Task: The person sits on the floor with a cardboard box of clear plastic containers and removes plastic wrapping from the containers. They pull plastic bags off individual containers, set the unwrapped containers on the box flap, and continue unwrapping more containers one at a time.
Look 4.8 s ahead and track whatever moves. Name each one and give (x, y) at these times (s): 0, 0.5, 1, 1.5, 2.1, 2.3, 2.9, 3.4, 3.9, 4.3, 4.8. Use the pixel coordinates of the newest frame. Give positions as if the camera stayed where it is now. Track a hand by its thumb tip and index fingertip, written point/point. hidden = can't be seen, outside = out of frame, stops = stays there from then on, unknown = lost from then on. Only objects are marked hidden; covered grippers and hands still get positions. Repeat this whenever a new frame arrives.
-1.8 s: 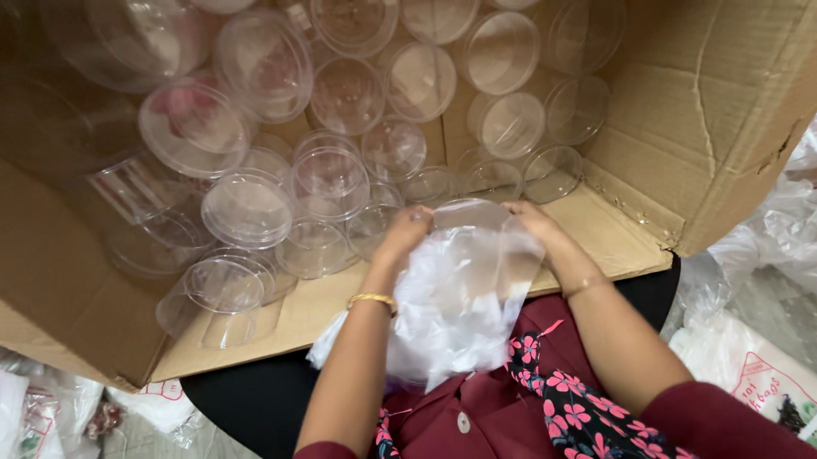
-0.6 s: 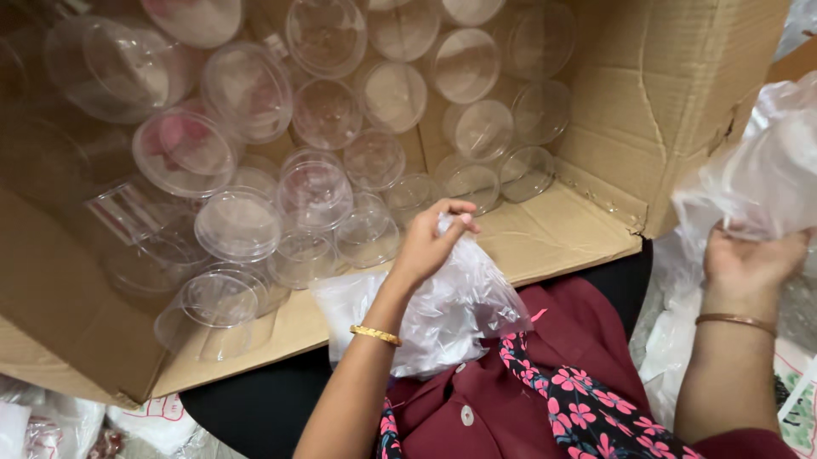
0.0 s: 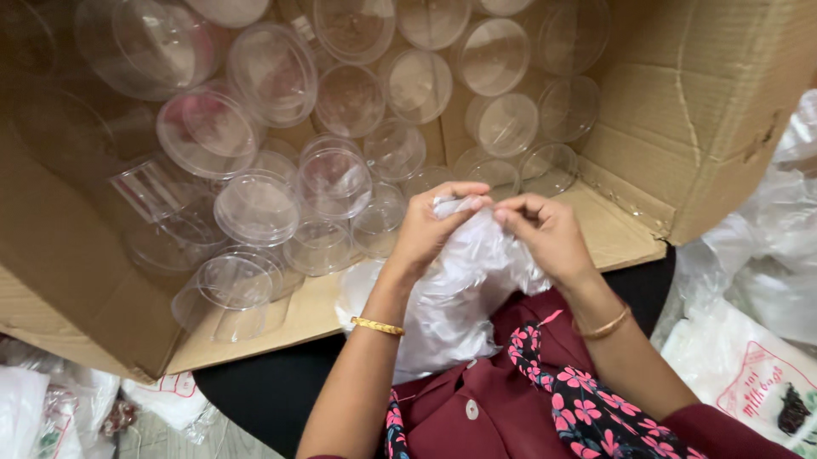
bunch of thin plastic bags: (447, 280) (428, 285) (328, 304) (340, 316) (331, 321) (338, 326) (368, 304) (426, 267) (426, 267) (419, 288) (385, 299)
clear round plastic container: (332, 179) (332, 179) (338, 174) (397, 169) (396, 186) (403, 194) (487, 274) (784, 186) hidden hidden hidden
thin translucent plastic bag: hidden hidden (373, 250) (404, 255) (391, 254) (414, 256) (482, 273) (775, 193) hidden hidden hidden
left hand: (473, 200)/(482, 195) (408, 202)/(417, 209) (320, 204)/(299, 187) (364, 179)/(363, 153) (352, 174)/(358, 181) (358, 183)/(361, 191) (454, 187)/(449, 191) (445, 199)/(456, 195) (444, 199)/(449, 196) (424, 240)/(434, 232) (383, 249)/(375, 252)
right hand: (497, 216)/(490, 205) (500, 194)/(488, 219) (389, 180)/(384, 177) (451, 177)/(427, 136) (431, 170)/(427, 168) (432, 178)/(428, 176) (522, 210)/(507, 200) outside (472, 219)/(467, 214) (473, 230)/(463, 226) (497, 216)/(490, 217)

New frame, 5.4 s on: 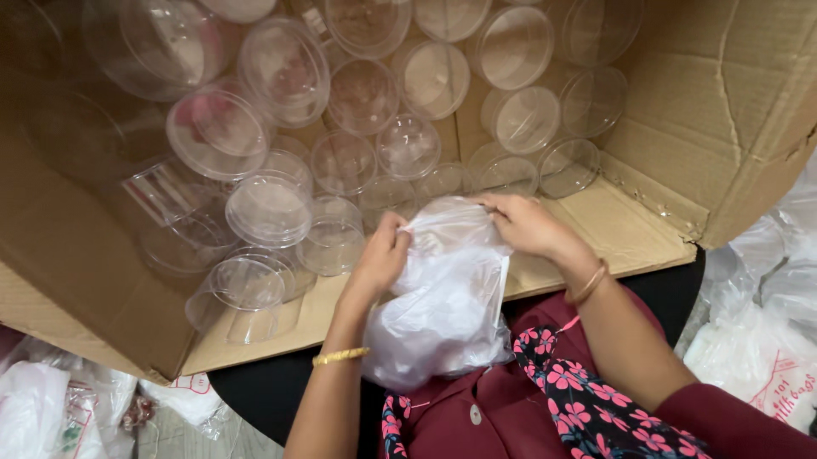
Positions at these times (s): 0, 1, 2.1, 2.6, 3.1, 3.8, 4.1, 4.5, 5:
bunch of thin plastic bags: (415, 338) (430, 349) (439, 336) (451, 306) (450, 331) (473, 349) (430, 326) (414, 305) (406, 284)
clear round plastic container: (449, 229) (447, 219) (458, 221) (624, 228) hidden hidden hidden hidden hidden
thin translucent plastic bag: (447, 274) (457, 284) (460, 254) (626, 233) hidden hidden hidden hidden hidden
left hand: (403, 236)/(404, 228) (413, 228)/(411, 223) (420, 209)/(415, 212) (476, 215)/(474, 185) (751, 366)/(803, 242) (749, 358)/(745, 281) (709, 366)/(684, 303) (389, 202)/(411, 227) (386, 218)/(391, 212)
right hand: (492, 218)/(470, 195) (501, 228)/(473, 210) (476, 186)/(456, 204) (736, 193)/(655, 168) unknown

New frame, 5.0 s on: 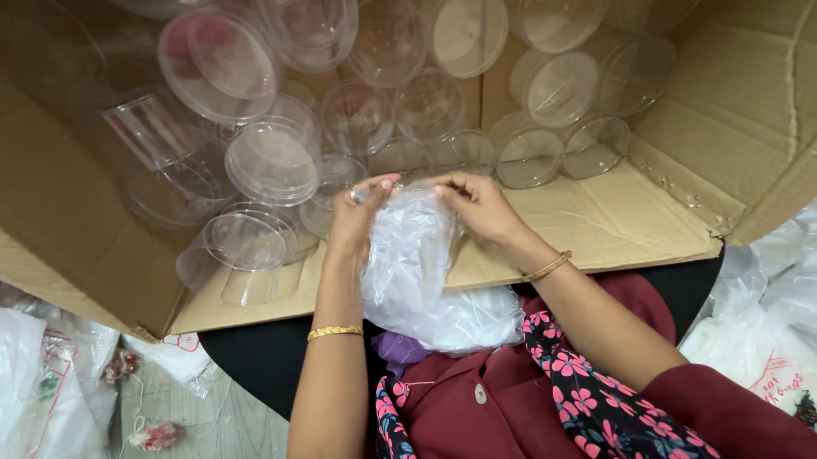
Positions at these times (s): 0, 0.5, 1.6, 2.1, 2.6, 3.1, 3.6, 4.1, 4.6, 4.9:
bunch of thin plastic bags: (408, 255) (409, 249) (409, 159) (342, 194) (228, 189) (388, 175) (383, 210) (374, 202) (382, 201) (383, 200)
clear round plastic container: hidden hidden hidden (464, 171) (464, 171) (478, 173) (471, 190) (468, 212) (474, 224) (480, 227)
clear round plastic lid: hidden hidden hidden (526, 201) (559, 194) (544, 202) (560, 203) stops
left hand: (392, 185)/(398, 179) (355, 180)/(364, 183) (357, 175)/(353, 177) (278, 197)/(276, 191) (319, 175)/(302, 169) (489, 199)/(447, 185) (426, 173)/(448, 199) (452, 195)/(450, 172) (441, 215)/(446, 177) (441, 217)/(447, 182)
right hand: (438, 195)/(430, 192) (441, 169)/(434, 183) (435, 163)/(428, 144) (543, 167)/(538, 149) (572, 170)/(559, 163) (533, 183)/(540, 164) (510, 184)/(501, 153) (487, 194)/(481, 175) (560, 192)/(559, 155) (502, 206)/(500, 187)

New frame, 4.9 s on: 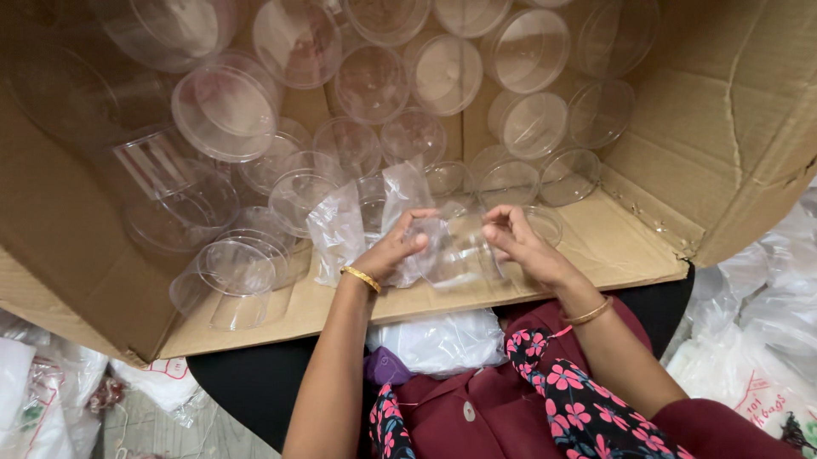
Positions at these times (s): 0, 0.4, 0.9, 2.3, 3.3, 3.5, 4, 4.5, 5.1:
bunch of thin plastic bags: (373, 227) (380, 222) (379, 222) (364, 235) (430, 312) (443, 298) (423, 306) (439, 309) (431, 331)
clear round plastic container: (460, 251) (472, 248) (467, 246) (467, 242) (454, 212) (453, 208) (451, 196) stops
left hand: (428, 243)/(434, 210) (439, 251)/(445, 214) (443, 252)/(448, 214) (464, 287)/(437, 207) (415, 264)/(437, 273) (436, 223)/(450, 229) (404, 191)/(418, 190) (428, 215)/(441, 209) (428, 206)/(431, 194)
right hand: (487, 232)/(485, 214) (486, 277)/(484, 186) (480, 283)/(471, 200) (470, 278)/(458, 200) (455, 197)/(466, 167) (462, 213)/(444, 212) (494, 364)/(472, 346) (501, 246)/(483, 258) (483, 223)/(453, 220)

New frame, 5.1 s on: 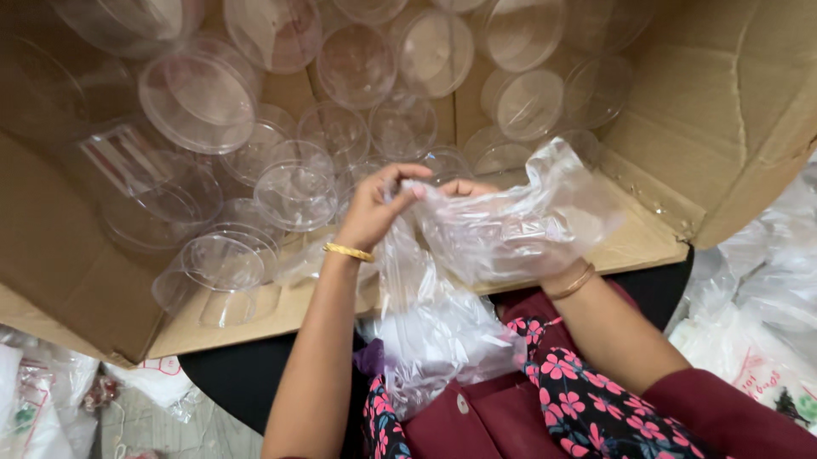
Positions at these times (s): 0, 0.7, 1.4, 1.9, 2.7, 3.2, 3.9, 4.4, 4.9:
bunch of thin plastic bags: (428, 319) (439, 317) (447, 314) (445, 322) (435, 308) (438, 297) (448, 294) (435, 295) (320, 242)
clear round plastic container: (444, 179) (452, 202) (462, 201) (451, 220) hidden hidden hidden hidden hidden
clear round plastic container: (372, 195) (372, 195) (372, 195) (372, 195) (372, 195) (372, 195) (372, 195) (372, 195) (419, 200)
thin translucent plastic bag: (517, 223) (459, 183) (471, 195) (455, 201) outside hidden hidden hidden hidden
left hand: (422, 192)/(425, 179) (414, 228)/(410, 232) (411, 212)/(410, 206) (416, 246)/(420, 233) (448, 214)/(448, 187) (453, 200)/(465, 188) (443, 202)/(451, 217) (374, 245)/(373, 253) (372, 222)/(372, 225)
right hand: (478, 209)/(447, 206) (494, 201)/(492, 185) (500, 212)/(488, 197) (481, 227)/(468, 222) (809, 207)/(778, 189) (783, 167)/(816, 148) (491, 193)/(483, 190) (499, 207)/(494, 211) (469, 198)/(452, 186)

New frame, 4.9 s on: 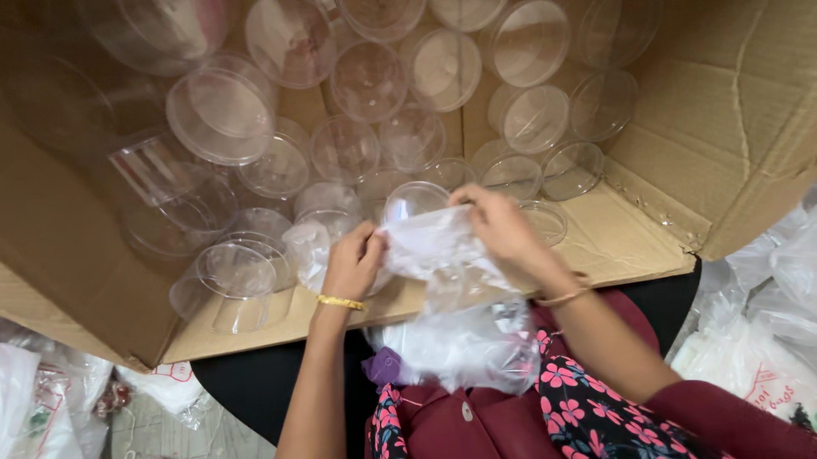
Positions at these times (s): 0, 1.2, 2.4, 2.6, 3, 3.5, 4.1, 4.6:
bunch of thin plastic bags: (325, 255) (324, 260) (331, 251) (328, 257) (332, 263) (369, 245) (384, 240) (401, 241)
clear round plastic container: (419, 217) (438, 211) (493, 278) (708, 205) hidden hidden hidden hidden
thin translucent plastic bag: (453, 280) (461, 254) (507, 285) (710, 206) (740, 191) hidden hidden hidden
left hand: (375, 236)/(375, 239) (400, 197)/(399, 192) (416, 224)/(412, 210) (395, 222)/(397, 213) (398, 230)/(402, 209) (382, 196)/(394, 192) (385, 193)/(395, 191) (399, 205)/(406, 210)
right hand: (468, 214)/(452, 203) (465, 186)/(457, 179) (526, 227)/(502, 237) (730, 200)/(702, 195) (735, 166)/(733, 170) (407, 233)/(404, 214) (437, 196)/(425, 196) (439, 190)/(428, 195)

